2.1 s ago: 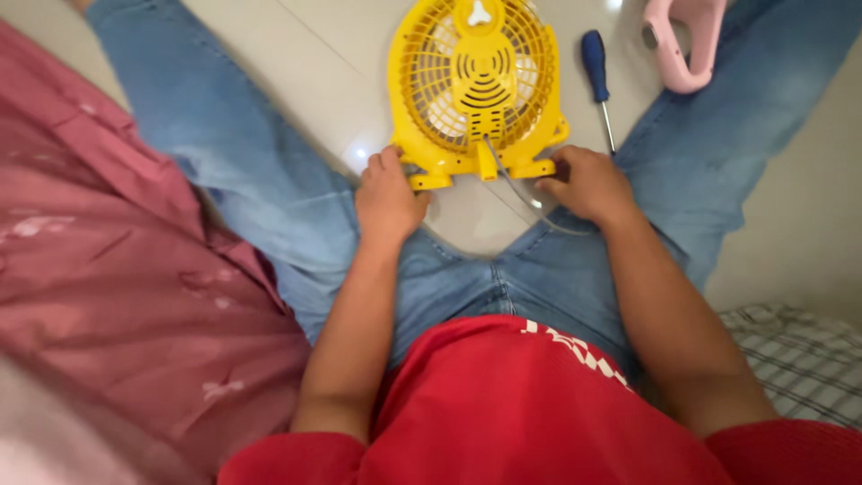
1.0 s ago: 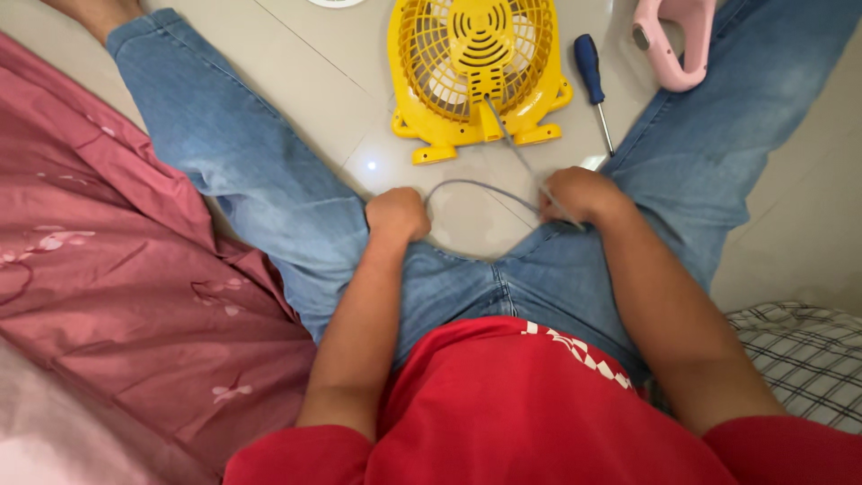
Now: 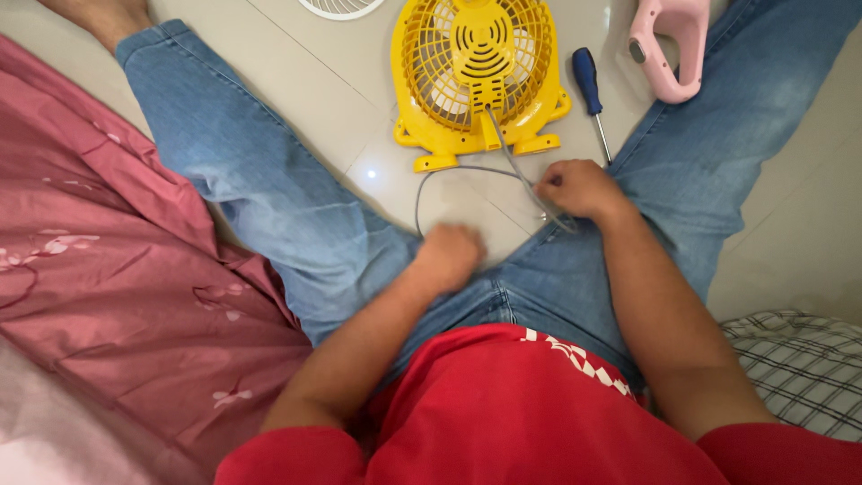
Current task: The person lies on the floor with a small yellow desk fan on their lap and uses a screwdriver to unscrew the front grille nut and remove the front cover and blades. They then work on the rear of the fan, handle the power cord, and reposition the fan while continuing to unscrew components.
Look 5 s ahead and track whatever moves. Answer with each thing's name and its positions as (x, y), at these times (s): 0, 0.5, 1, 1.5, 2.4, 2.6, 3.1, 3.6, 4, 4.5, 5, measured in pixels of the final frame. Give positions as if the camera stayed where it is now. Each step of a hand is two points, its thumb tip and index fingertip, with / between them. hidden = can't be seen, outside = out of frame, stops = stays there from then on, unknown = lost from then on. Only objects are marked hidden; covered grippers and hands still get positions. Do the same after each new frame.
gray power cord: (498, 172) (511, 167) (501, 169) (510, 169) (539, 217) (501, 223) (507, 279) (482, 224) (480, 224) (468, 223) (471, 229)
left hand: (467, 257)/(468, 255) (477, 273)/(473, 273) (457, 263)/(460, 257) (461, 281)/(457, 275) (494, 288)/(495, 290) (413, 233)/(425, 230) (490, 310)/(501, 341) (427, 199)/(445, 247) (441, 194)/(454, 224) (422, 196)/(438, 203) (451, 215)/(447, 187)
right hand: (539, 190)/(544, 186) (563, 159)/(567, 154) (504, 224)/(498, 217) (497, 227)/(485, 227) (503, 249)/(504, 248) (501, 238)/(500, 236) (512, 241)/(501, 227) (486, 244)/(467, 231) (484, 217)/(479, 212) (466, 236)/(464, 208) (478, 239)/(464, 204)

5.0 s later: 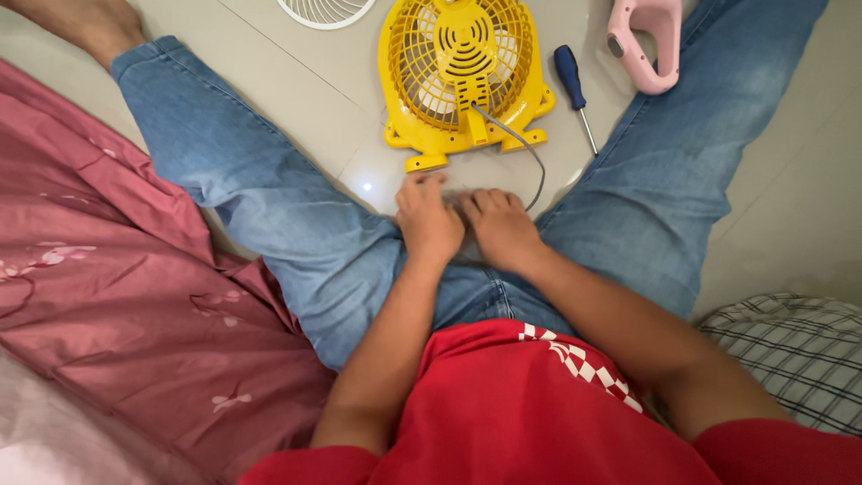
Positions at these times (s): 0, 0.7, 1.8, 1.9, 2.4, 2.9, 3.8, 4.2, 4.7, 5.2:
yellow desk fan: (462, 63) (462, 63) (473, 53) (475, 55) (465, 27) (447, 45) (457, 69) (459, 71) stops
blue-handled screwdriver: (576, 98) (576, 98) (586, 88) (588, 87) (571, 111) (510, 159) (506, 175) (568, 136) (520, 152) (508, 165)
left hand: (448, 206)/(443, 179) (456, 223)/(455, 218) (445, 170)/(416, 146) (445, 166)/(428, 140) (393, 102)/(360, 73) (449, 131)/(404, 91) (446, 138)/(415, 125) (445, 143)/(425, 128) (452, 151)/(431, 136) (451, 154)/(430, 139)
right hand: (476, 229)/(461, 195) (468, 190)/(474, 183) (571, 89)/(593, 72) (569, 89)/(594, 67) (566, 111)/(566, 107) (511, 174)/(507, 153) (505, 190)/(503, 167) (560, 138)/(572, 130) (519, 161)/(533, 131) (505, 173)/(517, 146)

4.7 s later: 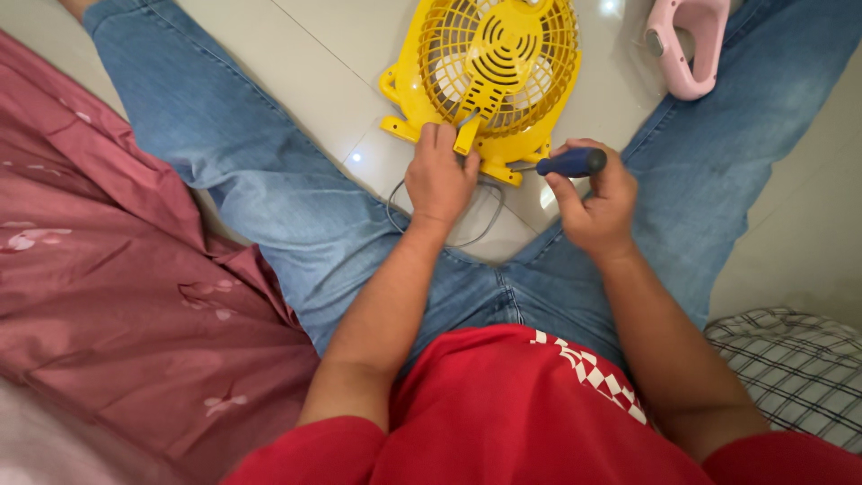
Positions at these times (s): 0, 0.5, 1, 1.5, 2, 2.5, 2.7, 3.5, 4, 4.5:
yellow desk fan: (490, 70) (490, 73) (491, 72) (491, 73) (491, 68) (497, 68) (494, 70) (485, 89) stops
blue-handled screwdriver: (555, 166) (542, 182) (535, 188) (535, 193) (533, 190) (568, 178) (562, 181) (546, 209) (544, 226) (547, 222)
left hand: (475, 152)/(454, 135) (474, 155)/(453, 138) (474, 155)/(455, 138) (474, 155)/(453, 137) (476, 152)/(454, 137) (494, 171)/(452, 141) (516, 216)/(517, 184) (494, 214)/(517, 169) stops
right hand: (551, 174)/(571, 144) (536, 187)/(554, 161) (523, 194)/(536, 175) (518, 205)/(542, 160) (513, 206)/(559, 184) (559, 180)/(602, 169) (558, 177)/(599, 167) (541, 191)/(586, 190) (566, 213)/(569, 197) (560, 206)/(583, 188)

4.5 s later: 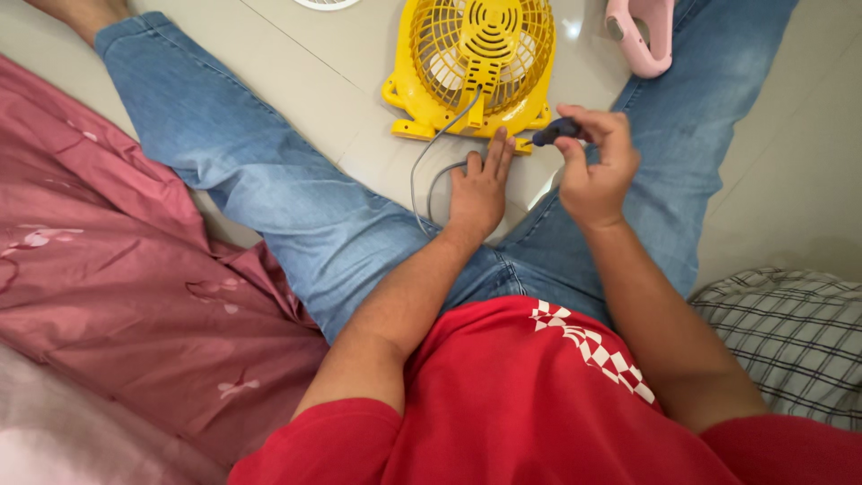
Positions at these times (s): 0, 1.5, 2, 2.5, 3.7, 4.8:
yellow desk fan: (477, 51) (477, 50) (477, 48) (477, 49) (500, 50) (500, 50)
blue-handled screwdriver: (548, 135) (550, 135) (550, 134) (549, 133) (569, 133) (570, 133)
left hand: (492, 182)/(509, 134) (491, 183)/(508, 135) (491, 183)/(508, 135) (491, 182)/(508, 134) (574, 162)/(576, 113) (572, 159)/(568, 124)
right hand: (556, 134)/(575, 113) (532, 143)/(569, 131) (534, 142)/(573, 128) (542, 135)/(568, 122) (571, 143)/(596, 124) (558, 145)/(599, 132)

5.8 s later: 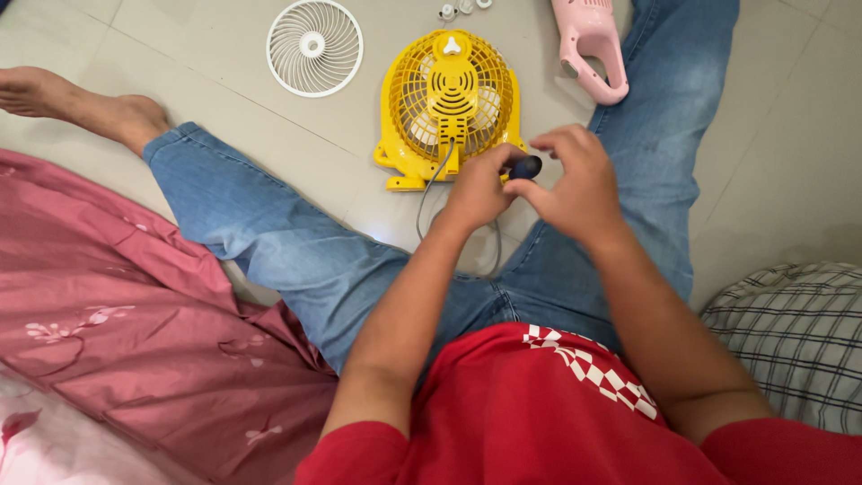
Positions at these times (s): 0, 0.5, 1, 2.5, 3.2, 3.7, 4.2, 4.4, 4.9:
blue-handled screwdriver: (521, 167) (520, 169) (520, 169) (522, 167) (521, 173) (525, 166) (554, 109) (540, 121) (543, 115)
left hand: (522, 183)/(525, 154) (521, 182)/(522, 156) (522, 185)/(527, 158) (522, 186)/(511, 161) (525, 190)/(511, 153) (488, 207)/(489, 173) (471, 212)/(477, 170) (478, 213)/(478, 168) (541, 245)/(485, 162)
right hand: (513, 188)/(537, 148) (522, 195)/(533, 151) (532, 191)/(525, 153) (507, 184)/(542, 168) (507, 174)/(520, 164) (495, 169)/(522, 157) (548, 129)/(545, 136) (538, 134)/(559, 134) (516, 154)/(535, 135)

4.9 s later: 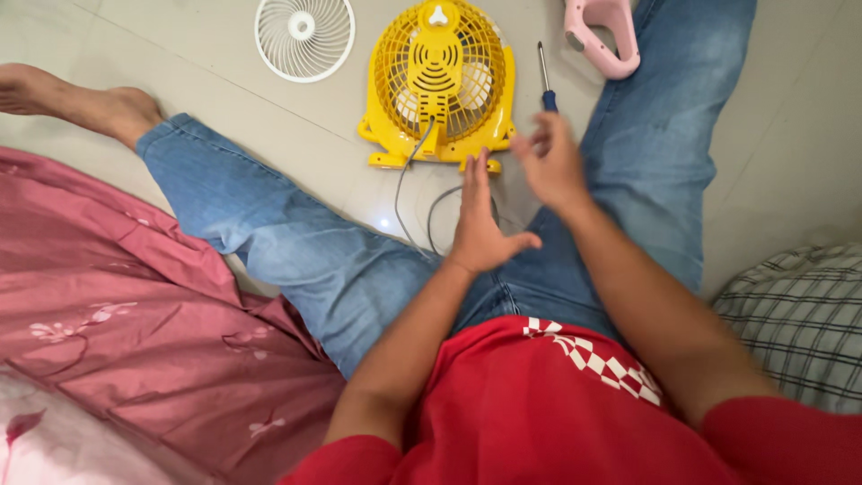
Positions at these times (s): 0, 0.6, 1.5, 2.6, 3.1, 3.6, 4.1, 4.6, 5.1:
yellow desk fan: (439, 84) (439, 84) (439, 84) (435, 74) (427, 71) (403, 92) (432, 71) (578, 99) (628, 164)
gray power cord: (431, 222) (431, 222) (431, 222) (431, 222) (431, 222) (431, 222) (514, 198) (429, 199) (428, 199)
left hand: (541, 241)/(480, 154) (550, 227)/(531, 185) outside/(605, 464) (404, 153)/(421, 154) (394, 144)/(424, 138) (379, 144)/(406, 129) (432, 144)/(415, 129) (523, 189)/(506, 152) (530, 221)/(540, 209)
right hand: (515, 143)/(536, 121) (489, 200)/(484, 189) (647, 398)/(501, 387) (457, 93)/(460, 111) (401, 135)/(428, 135) (395, 168)/(414, 168) (493, 138)/(471, 146) (488, 147)/(457, 137) (476, 145)/(449, 136)

